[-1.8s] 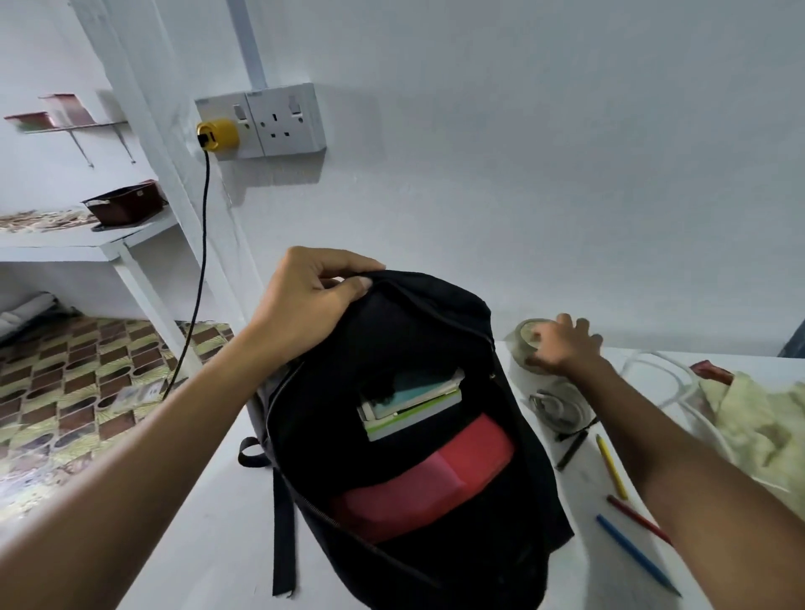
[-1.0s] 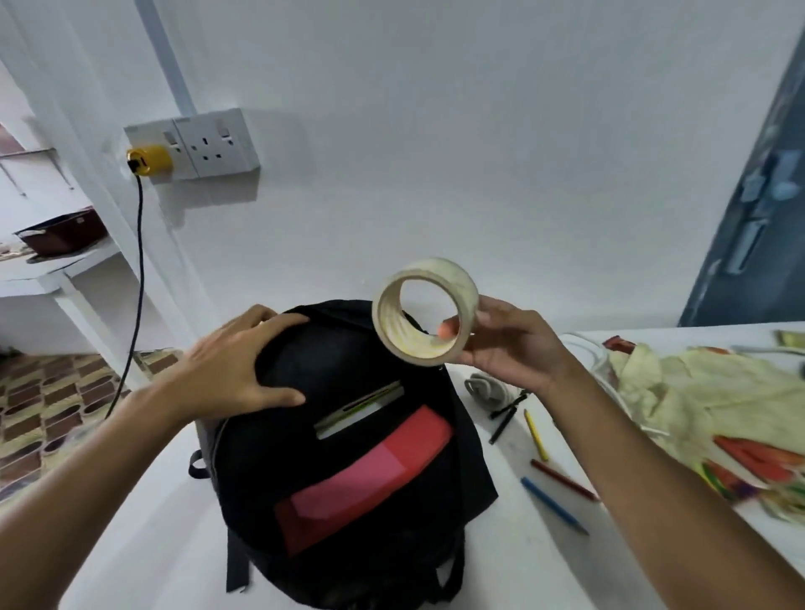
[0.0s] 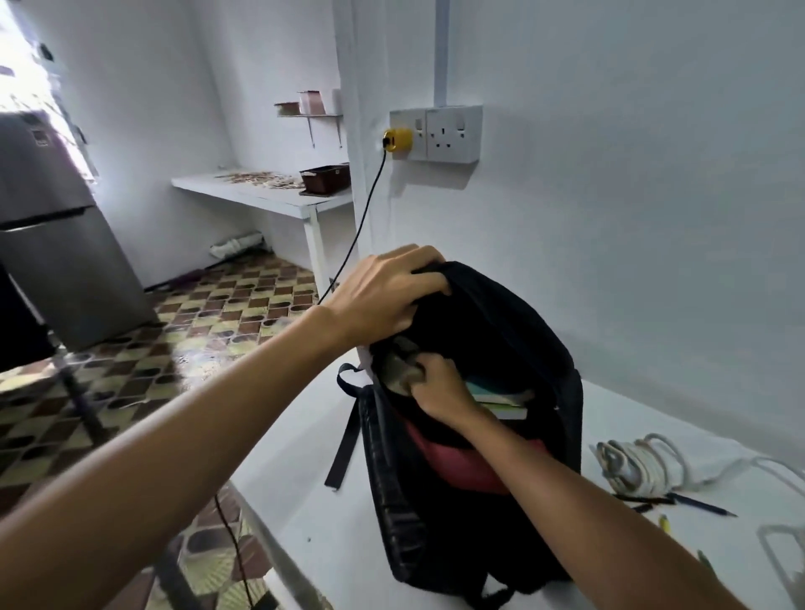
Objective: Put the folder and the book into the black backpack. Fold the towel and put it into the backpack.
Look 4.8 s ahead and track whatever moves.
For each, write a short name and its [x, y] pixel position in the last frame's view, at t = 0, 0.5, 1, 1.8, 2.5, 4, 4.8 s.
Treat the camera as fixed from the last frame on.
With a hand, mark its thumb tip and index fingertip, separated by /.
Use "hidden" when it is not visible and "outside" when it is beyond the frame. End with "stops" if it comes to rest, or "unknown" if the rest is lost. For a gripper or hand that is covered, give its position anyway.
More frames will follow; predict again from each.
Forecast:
black backpack: [472, 434] [412, 344] [422, 373] [472, 456] [578, 467] stops
left hand: [415, 294]/[442, 290] [419, 289]/[437, 296] [408, 301]/[422, 296] [388, 523]/[439, 530] outside outside outside

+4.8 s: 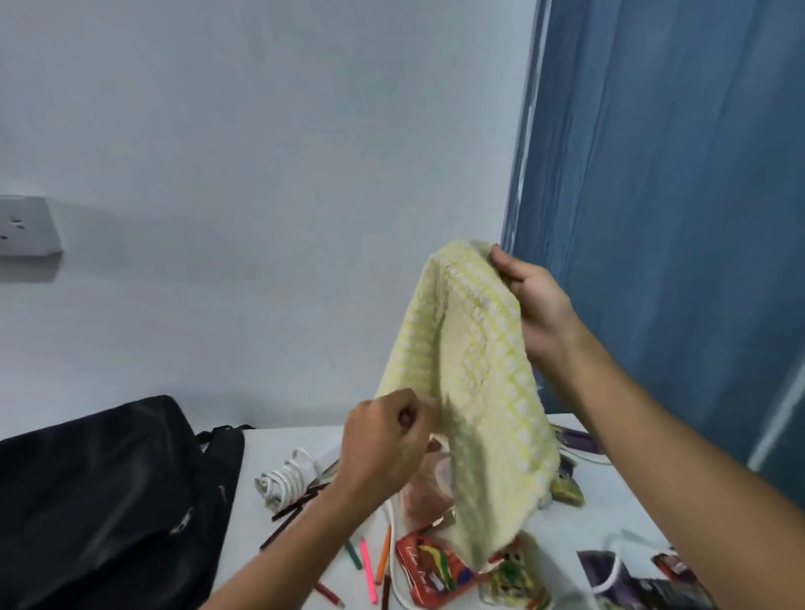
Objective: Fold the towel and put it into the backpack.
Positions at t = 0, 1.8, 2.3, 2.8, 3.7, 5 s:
black backpack: [113, 509] [113, 509] [113, 509] [113, 509] [113, 509] [27, 589]
yellow towel: [472, 384] [360, 337] [358, 308] [355, 266] [364, 442] [203, 486]
left hand: [428, 397]/[420, 424] [253, 284]/[254, 283] unknown
right hand: [490, 253]/[461, 265] [450, 277]/[451, 275] unknown

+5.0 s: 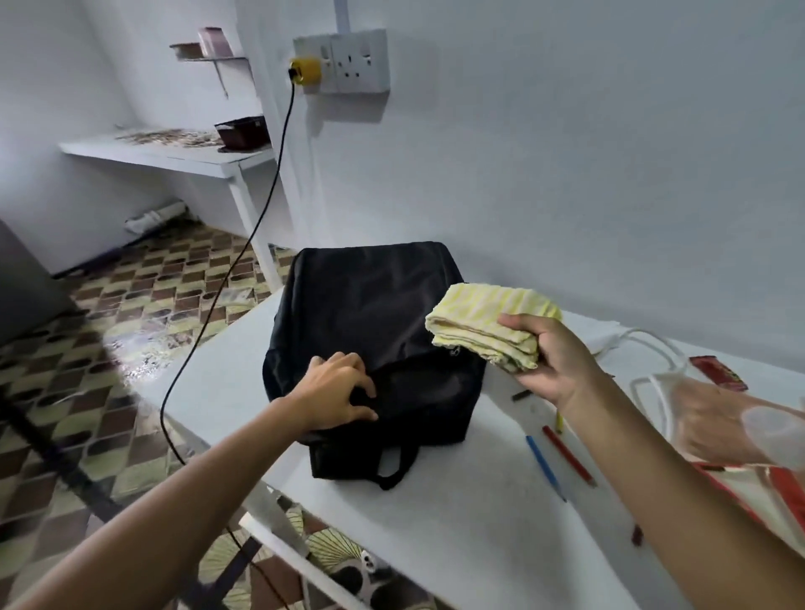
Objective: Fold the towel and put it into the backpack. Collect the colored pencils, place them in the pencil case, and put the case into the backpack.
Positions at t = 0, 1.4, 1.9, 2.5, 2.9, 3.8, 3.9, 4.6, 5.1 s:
black backpack: [375, 346] [370, 292] [366, 277] [367, 272] [368, 292] [374, 339] stops
yellow towel: [491, 323] [372, 265] hidden hidden hidden hidden hidden hidden hidden
red colour pencil box: [761, 497] [761, 497] [761, 497] [761, 497] [761, 497] [761, 497] [761, 497] [763, 518] outside
left hand: [379, 411]/[377, 392] [369, 112]/[365, 124] [372, 120]/[366, 133] [372, 122]/[363, 133] [371, 140]/[362, 153] [366, 365]/[346, 367] [379, 380]/[362, 379] [758, 548]/[750, 473] outside
right hand: [494, 322]/[476, 310] [368, 282]/[365, 288] unknown

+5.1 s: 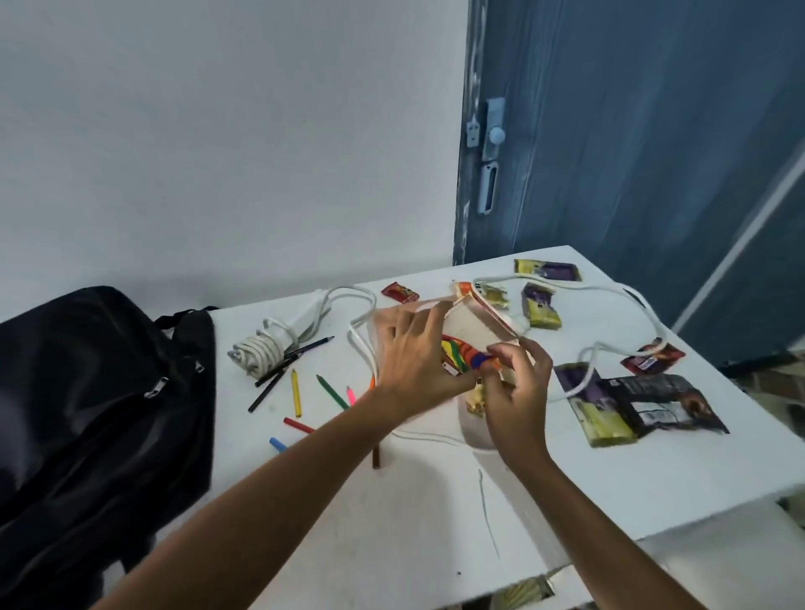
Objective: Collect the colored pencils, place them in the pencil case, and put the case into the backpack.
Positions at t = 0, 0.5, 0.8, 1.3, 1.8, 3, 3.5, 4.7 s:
red colour pencil box: [463, 346] [309, 363] [234, 393] [215, 414] [216, 428] [200, 427] [199, 426] [205, 419]
red pencil: [298, 425] [298, 425] [299, 423] [300, 420] [257, 393] [264, 409] [266, 415] hidden
light blue pencil: [277, 444] [277, 444] [277, 444] [277, 444] [277, 444] [277, 444] [277, 444] [260, 378]
left hand: [489, 368]/[449, 302] [308, 361]/[309, 331] [246, 415]/[237, 347] [221, 436]/[214, 369] [221, 445]/[227, 372] [212, 438]/[217, 370] [224, 434]/[215, 372] [226, 425]/[213, 369]
right hand: [490, 366]/[486, 350] [357, 350]/[348, 311] [289, 375]/[285, 338] [318, 424]/[323, 420] [272, 370]/[266, 372] [264, 396]/[269, 397] [259, 409]/[269, 373] [291, 377]/[266, 377]

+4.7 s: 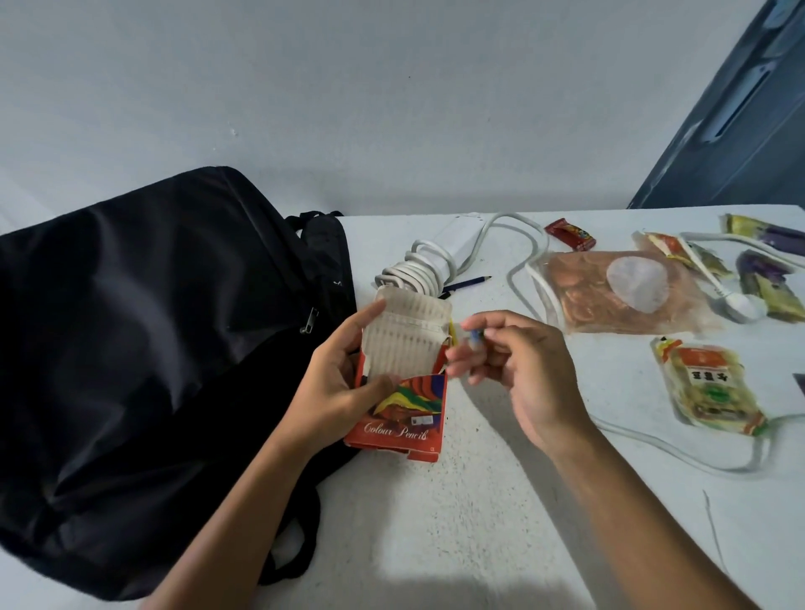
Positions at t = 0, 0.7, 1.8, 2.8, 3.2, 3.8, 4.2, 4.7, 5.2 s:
red colour pencil box: [402, 377] [401, 379] [396, 368] [397, 369] [396, 371] [397, 371] [397, 371] [390, 358] [392, 356]
light blue pencil: [473, 337] [445, 334] [429, 347] [433, 351] [432, 358] [434, 349] [434, 342] [424, 337] [426, 336]
yellow pencil: [452, 333] [452, 333] [452, 333] [479, 291] [435, 317] [426, 339] [425, 343] [414, 334] [416, 333]
navy blue pencil: [467, 283] [467, 283] [467, 283] [467, 283] [467, 283] [467, 283] [467, 283] [463, 283] [486, 259]
left hand: [399, 376]/[387, 305] [401, 379]/[391, 306] [391, 372]/[374, 298] [391, 374]/[376, 302] [392, 376]/[377, 303] [394, 376]/[377, 300] [389, 377]/[374, 303] [381, 365]/[359, 295] [383, 363]/[362, 294]
right hand: [486, 335]/[464, 332] [440, 327]/[443, 310] [468, 309]/[467, 305] [480, 286]/[492, 253] [434, 308]/[441, 285] [414, 359]/[432, 278] [410, 352]/[437, 281] [489, 289]/[466, 275] [493, 264]/[487, 257]

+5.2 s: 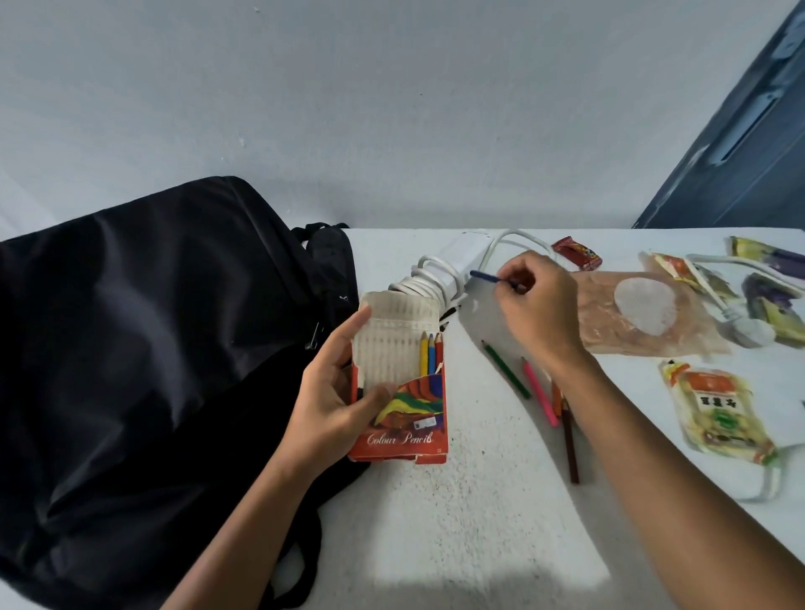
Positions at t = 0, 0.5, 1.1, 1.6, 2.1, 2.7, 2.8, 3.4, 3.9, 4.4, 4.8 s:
red colour pencil box: [399, 377] [401, 382] [402, 386] [399, 383] [391, 372] [386, 370] [389, 370] [397, 373] [398, 380] [387, 367] [383, 365]
red pencil: [439, 352] [441, 357] [444, 364] [435, 350] [426, 337] [421, 333] [424, 335] [430, 344] [425, 337] [419, 330] [413, 323]
light blue pencil: [431, 355] [434, 360] [438, 367] [428, 354] [419, 341] [413, 337] [417, 339] [424, 347] [418, 341] [412, 334] [406, 327]
yellow pencil: [424, 355] [426, 359] [430, 368] [425, 349] [411, 343] [406, 339] [409, 340] [416, 347] [423, 362] [404, 335] [398, 329]
navy blue pencil: [496, 279] [431, 322] [424, 353] [416, 359] [404, 346] [398, 341] [401, 343] [407, 350] [401, 344] [395, 339] [389, 333]
dark purple pencil: hidden hidden hidden hidden [440, 332] [440, 339] [440, 341] [443, 306] [412, 348] [391, 341] [384, 336]
left hand: [390, 384]/[370, 312] [395, 388]/[377, 315] [401, 390]/[384, 317] [396, 388]/[375, 314] [384, 377]/[349, 307] [377, 373]/[344, 305] [381, 371]/[348, 305] [387, 378]/[358, 309] [393, 385]/[366, 311] [379, 372]/[340, 306] [371, 368]/[337, 304]
right hand: [501, 284]/[496, 278] [455, 316]/[444, 286] [423, 332]/[418, 291] [411, 363]/[415, 334] [456, 309]/[451, 306] [448, 341]/[439, 347] [454, 339]/[447, 343] [451, 292]/[445, 290] [394, 337]/[412, 309] [447, 288]/[445, 291] [464, 322]/[447, 318]

